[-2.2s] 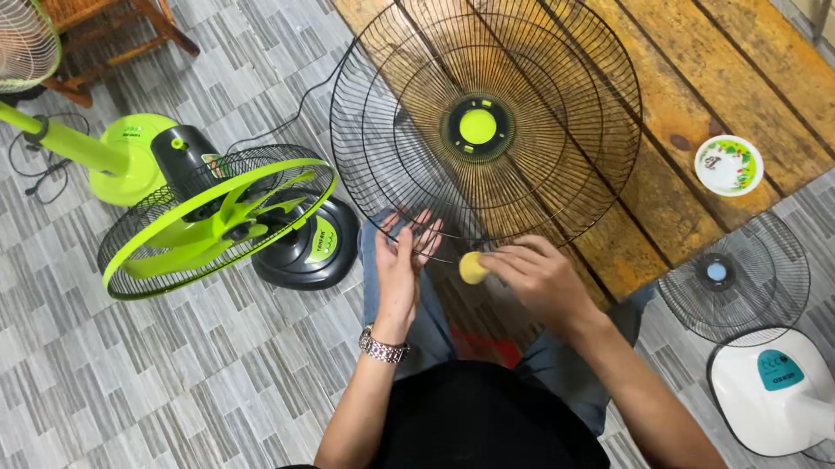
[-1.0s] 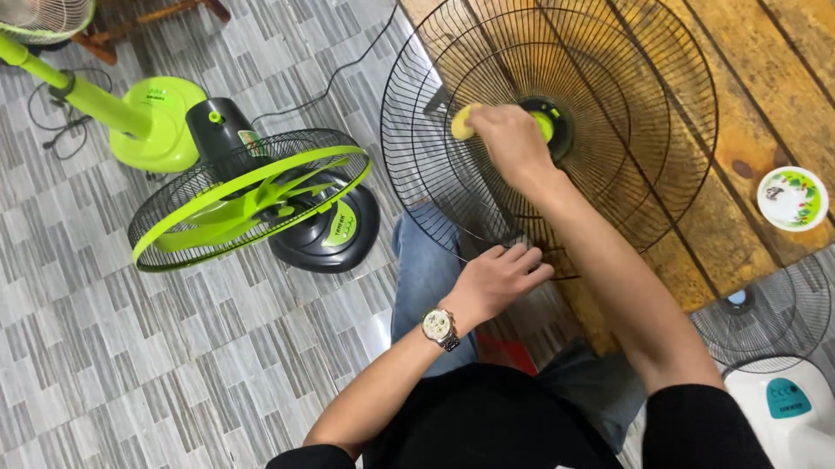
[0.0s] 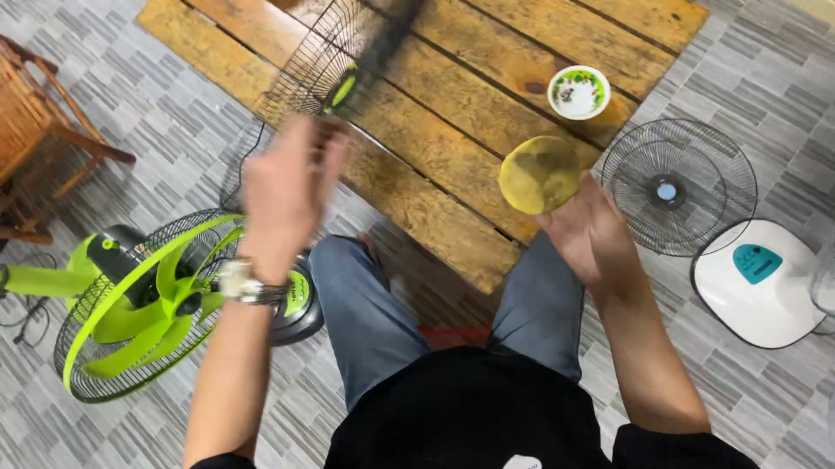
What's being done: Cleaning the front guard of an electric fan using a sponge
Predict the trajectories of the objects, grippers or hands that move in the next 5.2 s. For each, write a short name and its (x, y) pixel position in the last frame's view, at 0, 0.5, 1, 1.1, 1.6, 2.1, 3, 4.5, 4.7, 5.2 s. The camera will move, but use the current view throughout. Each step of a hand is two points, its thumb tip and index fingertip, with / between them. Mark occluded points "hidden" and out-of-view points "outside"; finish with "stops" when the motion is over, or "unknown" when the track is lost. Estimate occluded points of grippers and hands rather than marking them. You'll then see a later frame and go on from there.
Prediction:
black wire fan guard with green hub: (344, 86) (395, 121) (476, 167) stops
round yellow sponge: (539, 175) (555, 207) (550, 219) (541, 215) (511, 212) (521, 217) (516, 227) (496, 212) (495, 217) (497, 219)
left hand: (343, 140)/(330, 143) (226, 201)/(235, 205) (339, 227)/(347, 229) (338, 228)/(344, 236) (341, 230)/(349, 240) (343, 232)/(351, 243) (346, 233)/(354, 244) (486, 213)/(486, 189) (483, 212)/(488, 191) (474, 214)/(481, 191)
right hand: (591, 170)/(558, 154) (572, 205)/(559, 183) (565, 202)/(570, 178) (533, 208)/(547, 178) (529, 194)/(522, 177) (521, 197)/(537, 165) (503, 227)/(519, 185) (505, 210)/(525, 181) (506, 217)/(526, 186) (565, 192)/(534, 184)

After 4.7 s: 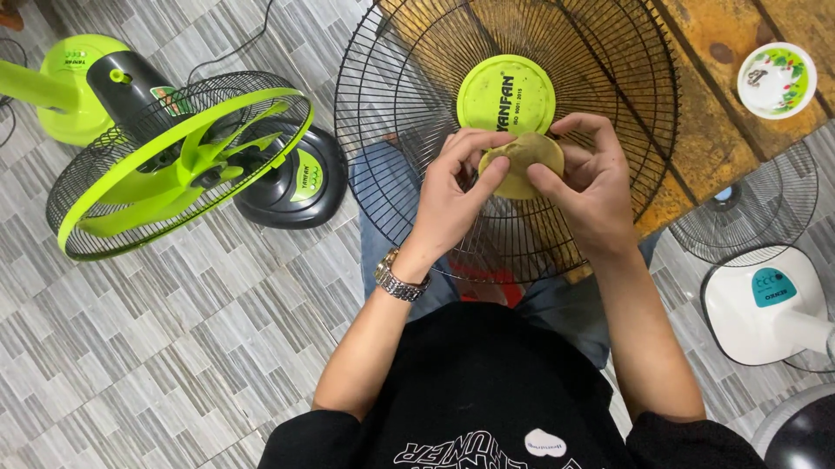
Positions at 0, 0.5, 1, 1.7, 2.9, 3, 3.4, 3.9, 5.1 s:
black wire fan guard with green hub: (506, 104) (506, 104) (506, 104) (498, 108) (495, 106) (495, 103) (493, 105) (493, 93) (498, 94)
round yellow sponge: (521, 165) (522, 168) (492, 182) (401, 38) (355, 110) (362, 155) (390, 33) (373, 185) (367, 206)
left hand: (507, 159)/(515, 135) (496, 163)/(505, 136) (483, 187)/(474, 143) (344, 186)/(362, 166) (337, 186)/(349, 164) (336, 183)/(346, 163) (334, 188)/(344, 161) (334, 171)/(337, 148) (319, 158)/(324, 127)
right hand: (533, 166)/(558, 129) (605, 136)/(568, 128) (484, 223)/(484, 168) (416, 38)/(400, 12) (361, 127)/(361, 132) (376, 176)/(368, 181) (387, 33)/(375, 27) (387, 207)/(371, 204) (380, 233)/(362, 225)

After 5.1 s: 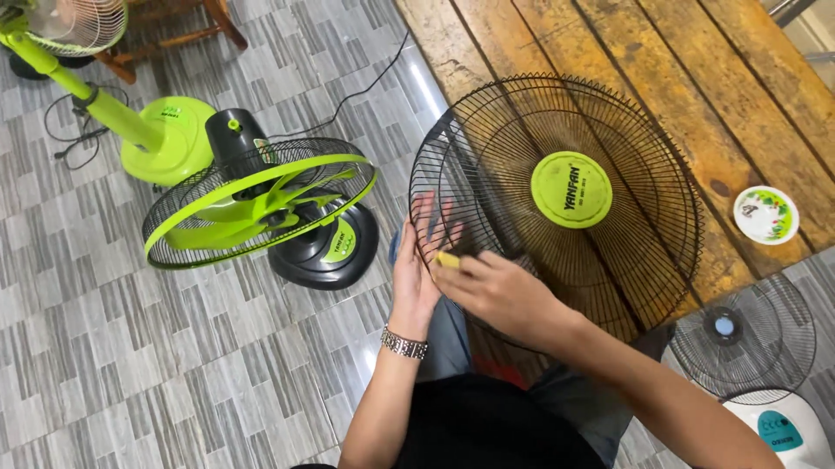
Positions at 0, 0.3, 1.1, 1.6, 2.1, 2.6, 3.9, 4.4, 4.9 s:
black wire fan guard with green hub: (569, 191) (567, 191) (552, 201) (557, 199) (557, 200) (559, 201) (558, 198) (559, 202) (561, 208)
round yellow sponge: (447, 262) (507, 322) (458, 174) (522, 236) (468, 219) (575, 220) (562, 161) (557, 195) (560, 161)
left hand: (406, 218)/(412, 195) (413, 220)/(431, 204) (412, 229)/(410, 219) (407, 227)/(414, 219) (410, 230)/(411, 223) (411, 232)/(414, 223) (411, 236)/(412, 227) stops
right hand: (455, 287)/(439, 277) (523, 351)/(497, 339) (466, 191)/(457, 180) (536, 238)/(549, 251) (477, 230)/(465, 220) (602, 215)/(587, 208) (583, 160)/(572, 148) (556, 221)/(535, 199) (567, 176)/(555, 159)

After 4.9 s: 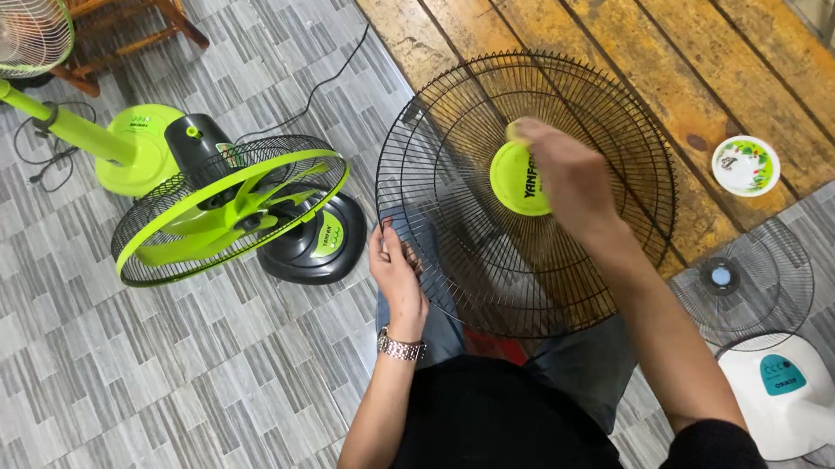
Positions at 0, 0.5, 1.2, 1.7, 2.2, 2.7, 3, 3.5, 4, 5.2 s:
black wire fan guard with green hub: (528, 180) (533, 179) (539, 181) (538, 175) (535, 178) (535, 176) (547, 183) stops
round yellow sponge: (521, 132) (545, 176) (550, 185) (537, 156) (545, 139) (529, 167) (558, 221) (538, 145) (581, 204) (555, 230)
left hand: (385, 227)/(388, 218) (394, 231)/(394, 220) (400, 229)/(400, 219) stops
right hand: (529, 147)/(515, 131) (532, 202)/(510, 185) (528, 224)/(515, 192) (486, 197)/(507, 145) (538, 140)/(542, 129) (526, 183)/(523, 174) (558, 224)/(548, 220) (543, 160)/(522, 147) (595, 214)/(577, 194) (573, 237)/(545, 219)

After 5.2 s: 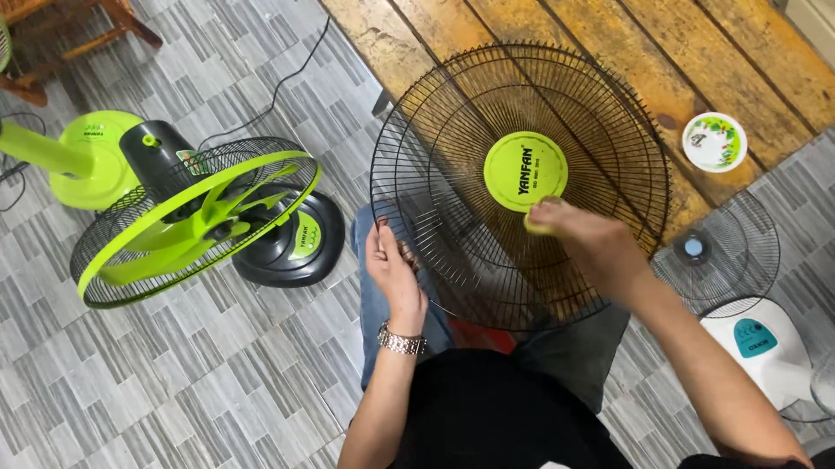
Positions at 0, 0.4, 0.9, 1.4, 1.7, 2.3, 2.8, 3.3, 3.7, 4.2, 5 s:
round yellow sponge: (538, 221) (526, 141) (554, 207) (560, 205) (582, 139) (529, 218) (544, 117) (519, 203) (575, 151) (528, 144) (523, 129)
right hand: (556, 228)/(528, 211) (539, 154)/(514, 134) (555, 228)/(536, 204) (582, 198)/(569, 183) (584, 136)/(575, 115) (538, 225)/(511, 212) (546, 127)/(533, 111) (524, 220)/(494, 200) (589, 171)/(566, 130) (537, 162)/(510, 142) (524, 146)/(511, 123)

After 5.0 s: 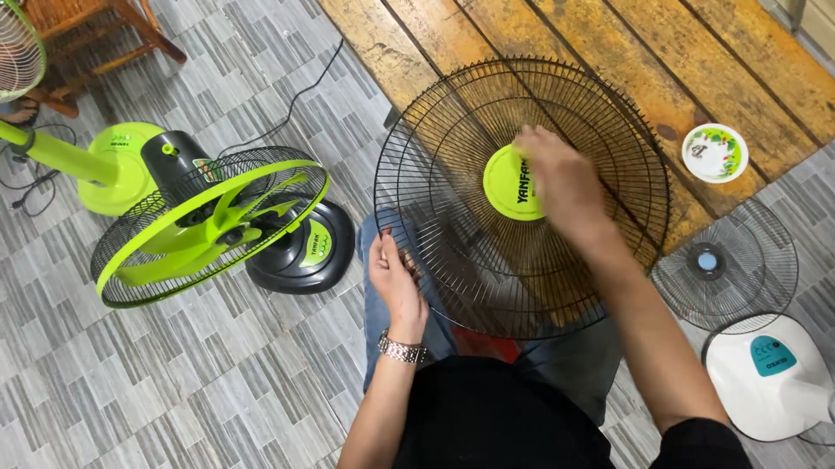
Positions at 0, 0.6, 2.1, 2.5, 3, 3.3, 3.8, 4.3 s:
round yellow sponge: (526, 141) (572, 165) (560, 170) (532, 143) (544, 200) (523, 135) (526, 246) (480, 166)
right hand: (528, 156)/(514, 135) (579, 178)/(560, 156) (575, 181)/(554, 171) (540, 148)/(524, 134) (549, 206)/(533, 195) (528, 141)/(515, 124) (537, 255)/(515, 241) (490, 176)/(479, 153)

